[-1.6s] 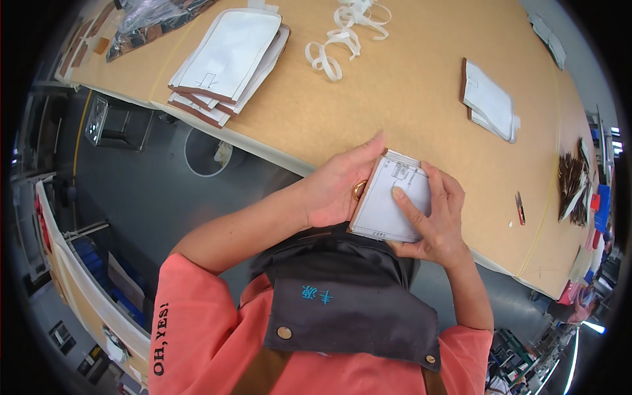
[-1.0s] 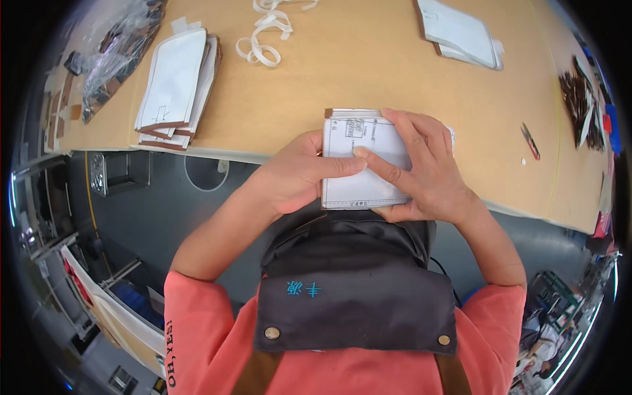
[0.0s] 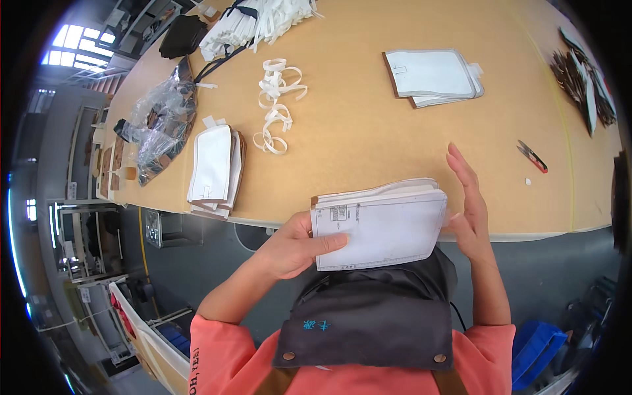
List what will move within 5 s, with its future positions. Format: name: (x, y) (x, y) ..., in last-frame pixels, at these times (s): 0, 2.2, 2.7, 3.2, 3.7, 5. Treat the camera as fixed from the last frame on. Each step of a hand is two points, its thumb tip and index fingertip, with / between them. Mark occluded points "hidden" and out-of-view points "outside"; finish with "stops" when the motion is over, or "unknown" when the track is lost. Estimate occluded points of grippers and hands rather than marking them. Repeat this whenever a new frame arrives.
stack of white pouch panels with paper template and gold ring: (380, 228) (350, 229) (350, 227) stops
left hand: (344, 240)/(358, 217) (289, 236)/(297, 201) (293, 233)/(299, 200) (296, 230)/(301, 200) (294, 230)/(299, 198) (293, 230)/(296, 197)
right hand: (445, 219)/(449, 160) (422, 217)/(393, 216) (422, 217)/(394, 217) (422, 214)/(395, 215) (419, 213)/(391, 214) (414, 218)/(389, 221)

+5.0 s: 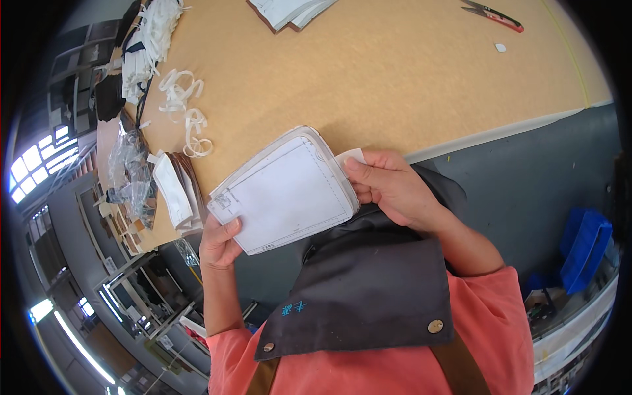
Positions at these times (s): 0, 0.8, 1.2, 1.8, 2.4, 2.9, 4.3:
left hand: (239, 222)/(240, 185) (240, 221)/(243, 187) (237, 221)/(240, 188) (242, 224)/(243, 189) (240, 225)/(237, 190) (243, 225)/(240, 189) (257, 220)/(253, 183)
right hand: (349, 157)/(324, 171) (352, 155)/(326, 173) (341, 162)/(323, 176) (340, 170)/(333, 172) (336, 184)/(322, 175) (337, 180)/(328, 170) (342, 142)/(335, 140)

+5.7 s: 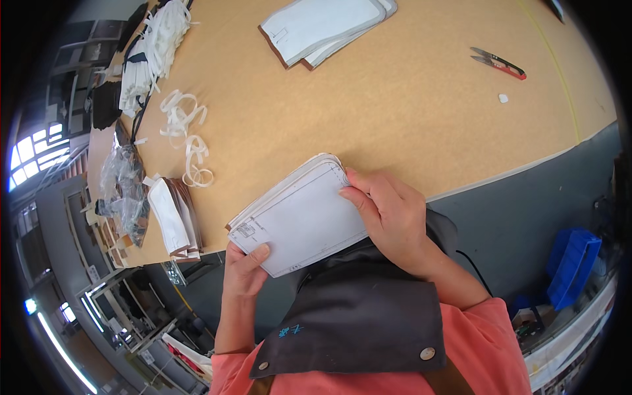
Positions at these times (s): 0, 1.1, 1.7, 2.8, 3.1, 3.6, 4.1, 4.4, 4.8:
stack of white pouch panels with paper template and gold ring: (301, 217) (288, 206) (297, 226) (293, 254) (287, 223) (305, 173) (316, 199) (317, 208) (317, 213)
left hand: (267, 249)/(261, 214) (256, 243)/(248, 209) (269, 257)/(262, 220) (276, 268)/(293, 238) (269, 227)/(284, 195) (207, 164)/(214, 131) (260, 196)/(281, 178) (253, 184)/(273, 168) (255, 180)/(272, 170)
right hand: (346, 192)/(352, 176) (349, 203)/(347, 180) (339, 206)/(337, 170) (308, 268)/(299, 235) (301, 230)/(293, 208) (308, 176)/(307, 136) (333, 195)/(335, 147) (336, 209)/(335, 161) (335, 213)/(333, 169)

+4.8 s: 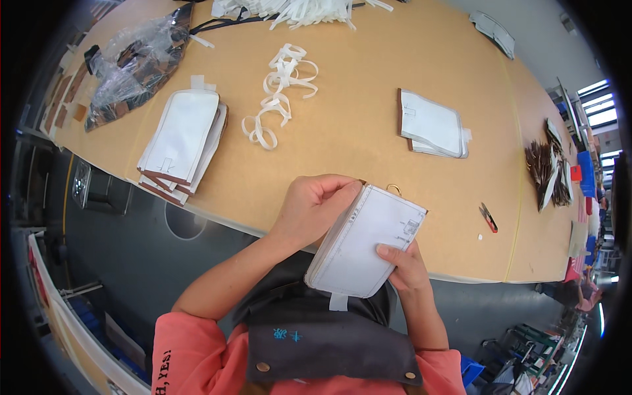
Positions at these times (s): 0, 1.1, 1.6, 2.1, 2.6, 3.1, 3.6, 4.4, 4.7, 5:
stack of white pouch panels with paper template and gold ring: (366, 242) (365, 238) (367, 235) (368, 231) (368, 225) (369, 221) (368, 226) (349, 225) (334, 217) (335, 220)
left hand: (355, 189)/(362, 190) (339, 210)/(345, 208) (327, 233)/(332, 230) (327, 232)/(327, 226) (329, 235)/(330, 217) (330, 230)/(332, 205) (344, 224)/(341, 195) (332, 226)/(340, 216) (317, 217)/(324, 205) (316, 221)/(324, 207)
right hand: (378, 249)/(377, 218) (374, 247)/(373, 216) (379, 243)/(377, 216) (378, 241)/(377, 214) (378, 236)/(379, 210) (380, 231)/(379, 207) (374, 235)/(372, 208) (365, 234)/(357, 210) (380, 231)/(366, 219) (375, 229)/(368, 222)

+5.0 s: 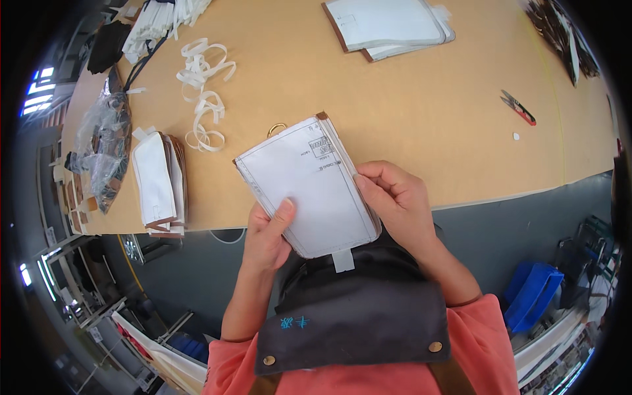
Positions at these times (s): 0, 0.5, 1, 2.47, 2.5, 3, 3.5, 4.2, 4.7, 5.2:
stack of white pouch panels with paper template and gold ring: (309, 189) (304, 189) (301, 189) (333, 221) (334, 222) stops
right hand: (360, 180)/(351, 173) (352, 189)/(344, 173) (348, 193)/(351, 171) (360, 201)/(347, 176) (360, 201)/(348, 177) (359, 206)/(362, 171) (361, 203)/(371, 163) (364, 208)/(376, 163) (364, 227)/(376, 180) (364, 222)/(372, 173)

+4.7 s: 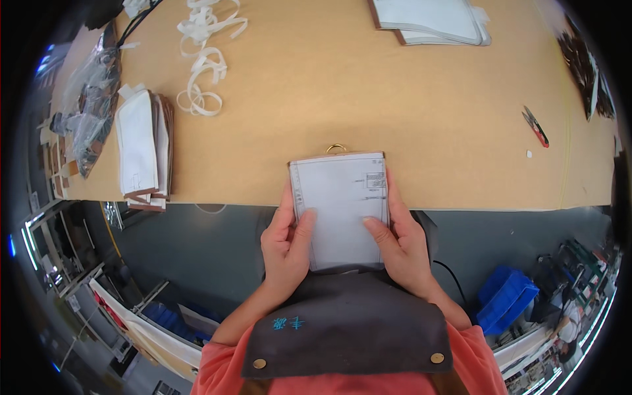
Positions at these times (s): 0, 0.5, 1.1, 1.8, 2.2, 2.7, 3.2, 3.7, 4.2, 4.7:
stack of white pouch panels with paper template and gold ring: (342, 212) (341, 213) (341, 214) (349, 211) (372, 206) (383, 207) (363, 221) (407, 151) (356, 195) (337, 197)
left hand: (310, 214)/(294, 175) (309, 218)/(296, 179) (311, 226)/(285, 179) (308, 233)/(286, 198) (316, 214)/(299, 169) (333, 212)/(308, 161) (328, 203)/(301, 145) (327, 193)/(299, 124) (311, 201)/(316, 169) (290, 209)/(287, 121)
right hand: (368, 219)/(387, 171) (371, 214)/(386, 163) (379, 235)/(410, 182) (375, 241)/(409, 194) (398, 234)/(399, 192) (407, 232)/(411, 188) (387, 237)/(393, 194) (437, 178)/(434, 132) (487, 182)/(524, 129) (351, 203)/(343, 177)

